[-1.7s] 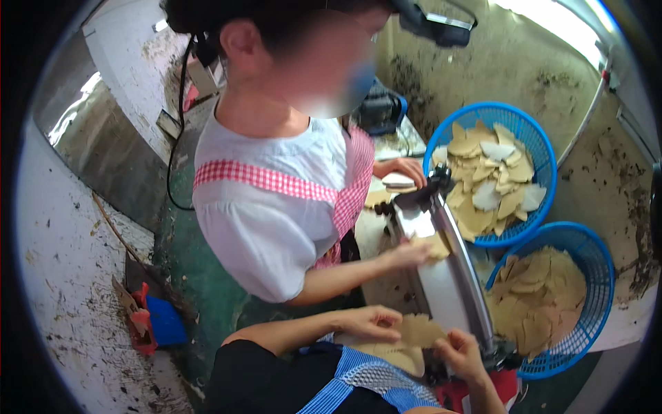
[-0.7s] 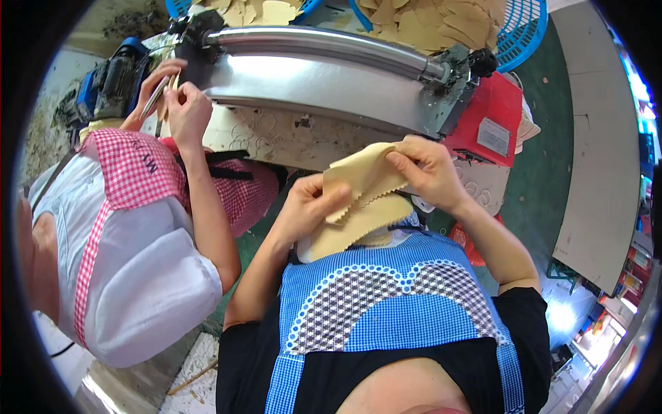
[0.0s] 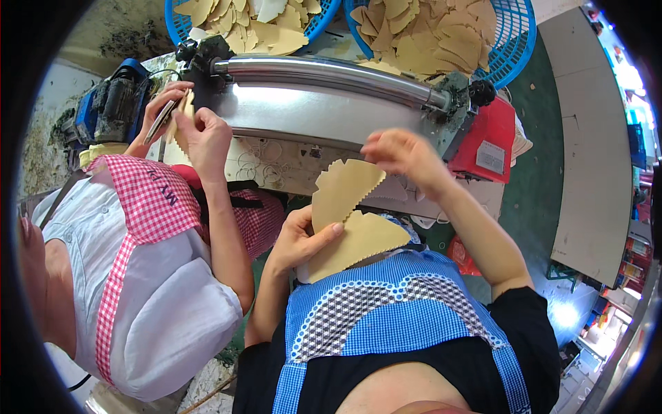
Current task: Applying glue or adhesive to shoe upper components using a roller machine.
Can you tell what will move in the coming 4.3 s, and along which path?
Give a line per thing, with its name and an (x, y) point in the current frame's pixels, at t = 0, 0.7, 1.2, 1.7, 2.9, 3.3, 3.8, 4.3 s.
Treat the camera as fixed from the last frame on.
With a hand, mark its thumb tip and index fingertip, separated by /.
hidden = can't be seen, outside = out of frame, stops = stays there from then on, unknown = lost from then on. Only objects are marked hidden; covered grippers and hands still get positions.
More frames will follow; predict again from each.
stack of tan shoe pieces: (354, 238) (354, 228) (347, 218) (348, 208) (349, 214) (352, 213) (343, 211) (357, 204)
tan serrated shoe piece: (344, 186) (351, 189) (385, 102) (379, 68) hidden hidden hidden hidden
tan serrated shoe piece: hidden hidden hidden hidden (349, 184) (357, 148) hidden hidden
tan serrated shoe piece: hidden hidden hidden hidden hidden (355, 189) (370, 144) (380, 56)
left hand: (339, 226)/(341, 215) (341, 197)/(341, 185) (339, 203)/(336, 197) (335, 192)/(331, 190) (346, 192)/(340, 175) (347, 201)/(333, 167) (341, 199)/(329, 177) (361, 202)/(345, 162)
right hand: (385, 136)/(379, 141) (372, 172)/(383, 182) (406, 128)/(394, 128) (406, 113)/(395, 113) (367, 179)/(373, 179) (394, 149)/(393, 165) (401, 141)/(397, 146) (374, 169)/(382, 176)

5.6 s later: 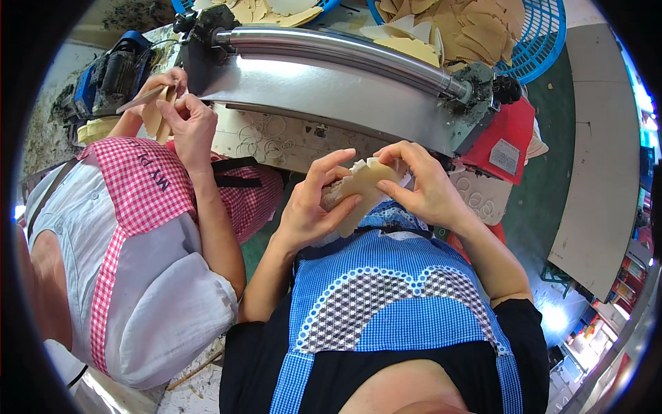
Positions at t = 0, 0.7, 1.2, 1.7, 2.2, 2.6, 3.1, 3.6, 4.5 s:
stack of tan shoe pieces: (357, 191) (344, 188) (354, 200) (363, 205) (343, 179) (371, 209) (351, 198) (354, 194) (334, 182)
tan serrated shoe piece: (367, 188) (416, 93) hidden hidden hidden hidden hidden hidden hidden
tan serrated shoe piece: hidden hidden hidden hidden hidden (374, 174) (407, 92) (413, 42) hidden
tan serrated shoe piece: hidden hidden hidden hidden hidden hidden (355, 171) (375, 138) hidden
left hand: (357, 199)/(346, 148) (335, 193)/(321, 145) (357, 223)/(330, 166) (363, 224)/(351, 170) (324, 188)/(331, 151) (370, 198)/(363, 181) (330, 184)/(334, 180) (341, 186)/(339, 170) (319, 183)/(315, 171)
right hand: (386, 184)/(388, 162) (423, 104)/(416, 97) (361, 241)/(362, 182) (375, 227)/(368, 180) (489, 129)/(479, 113) (394, 173)/(397, 175) (415, 97)/(403, 97) (412, 137)/(407, 143) (432, 55)/(439, 59)

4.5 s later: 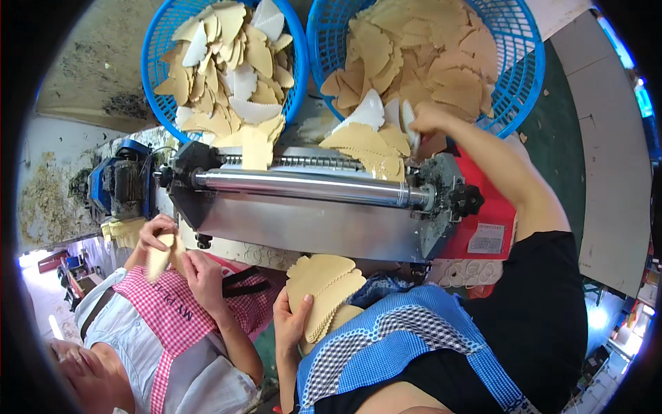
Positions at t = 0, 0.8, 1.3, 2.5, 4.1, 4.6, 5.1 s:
bunch of glued tan shoe pieces: (364, 143) (364, 143) (365, 141) (454, 7) hidden hidden hidden
white shoe piece: hidden hidden hidden (393, 129) (393, 129) (389, 116) hidden
right hand: (407, 126)/(416, 126) (377, 109)/(380, 110) (393, 123)/(392, 126) (473, 4)/outside outside (390, 119)/(386, 119) (382, 129)/(377, 121)

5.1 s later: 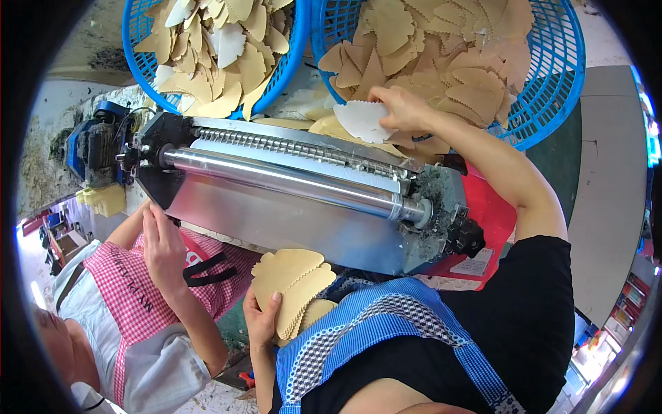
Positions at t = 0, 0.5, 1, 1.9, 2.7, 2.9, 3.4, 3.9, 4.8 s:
white shoe piece: (364, 120) (373, 116) (383, 126) hidden hidden hidden hidden hidden hidden
tan shoe piece with white back: hidden hidden hidden (374, 124) (374, 124) (385, 153) (388, 129) (403, 66) outside
right hand: (382, 115)/(379, 104) (399, 144)/(390, 131) (387, 130)/(392, 111) (382, 145)/(393, 119) (371, 136)/(382, 119) (378, 154)/(373, 124) (388, 147)/(371, 123) (437, 79)/(418, 64) outside

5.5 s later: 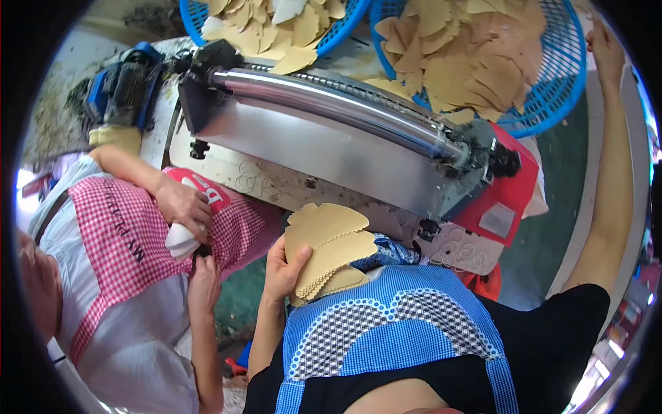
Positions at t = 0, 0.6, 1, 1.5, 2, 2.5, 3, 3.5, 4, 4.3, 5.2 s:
stack of tan shoe pieces: (329, 246) (323, 248) (342, 247) (349, 264) (338, 262) (349, 245) (347, 242) (353, 240) (351, 240) (353, 251) (345, 255)
tan serrated shoe piece: hidden hidden (344, 227) (346, 246) (337, 218) (411, 113) hidden hidden hidden hidden hidden
tan serrated shoe piece: hidden hidden hidden hidden hidden (357, 226) (420, 158) hidden hidden hidden hidden
tan serrated shoe piece: hidden hidden hidden hidden hidden hidden (352, 222) (421, 157) hidden hidden hidden
tan serrated shoe piece: hidden hidden hidden hidden hidden hidden hidden (353, 221) (419, 159) (412, 113) hidden
tan serrated shoe piece: hidden hidden hidden hidden hidden hidden hidden hidden (357, 217) (372, 195) hidden
tan serrated shoe piece: hidden hidden hidden hidden hidden hidden hidden hidden hidden (361, 246) (420, 157)
left hand: (310, 249)/(310, 233) (303, 249)/(306, 232) (329, 244)/(332, 224) (336, 264)/(339, 244) (330, 244)/(331, 232) (332, 223)/(322, 232) (332, 226)/(328, 230) (332, 226)/(328, 231) (333, 225)/(330, 230) (341, 229)/(337, 230) (336, 236)/(337, 236)

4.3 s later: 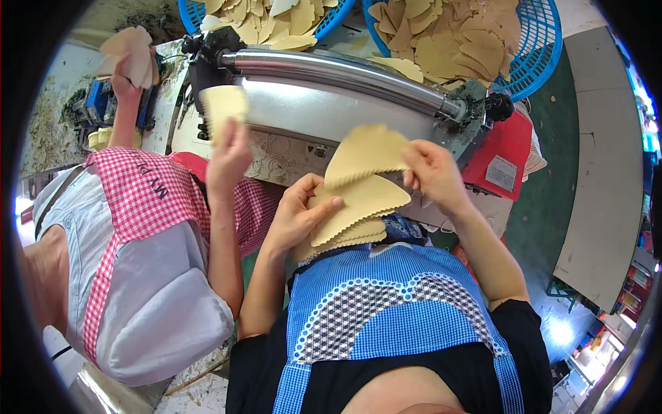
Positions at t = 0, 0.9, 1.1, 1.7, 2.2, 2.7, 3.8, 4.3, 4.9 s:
stack of tan shoe pieces: (354, 212) (346, 218) (351, 218) (340, 216) (352, 201) (354, 222) (362, 230) (359, 237) (340, 235)
tan serrated shoe piece: (362, 202) (411, 110) (409, 66) hidden hidden hidden hidden hidden hidden
tan serrated shoe piece: hidden (358, 181) (360, 178) (390, 139) (410, 68) hidden hidden hidden hidden
left hand: (339, 189)/(336, 192) (335, 198)/(336, 199) (343, 201)/(341, 196) (332, 203)/(325, 187) (352, 192)/(343, 172) (354, 200)/(346, 185) (359, 202)/(344, 161) (354, 208)/(352, 183) (331, 217)/(329, 199)
right hand: (401, 154)/(398, 160) (425, 128)/(417, 133) (387, 167)/(386, 175) (410, 153)/(401, 160) (379, 171)/(384, 173) (386, 174)/(391, 186) (403, 169)/(401, 190) (405, 172)/(402, 193) (402, 142)/(395, 141)

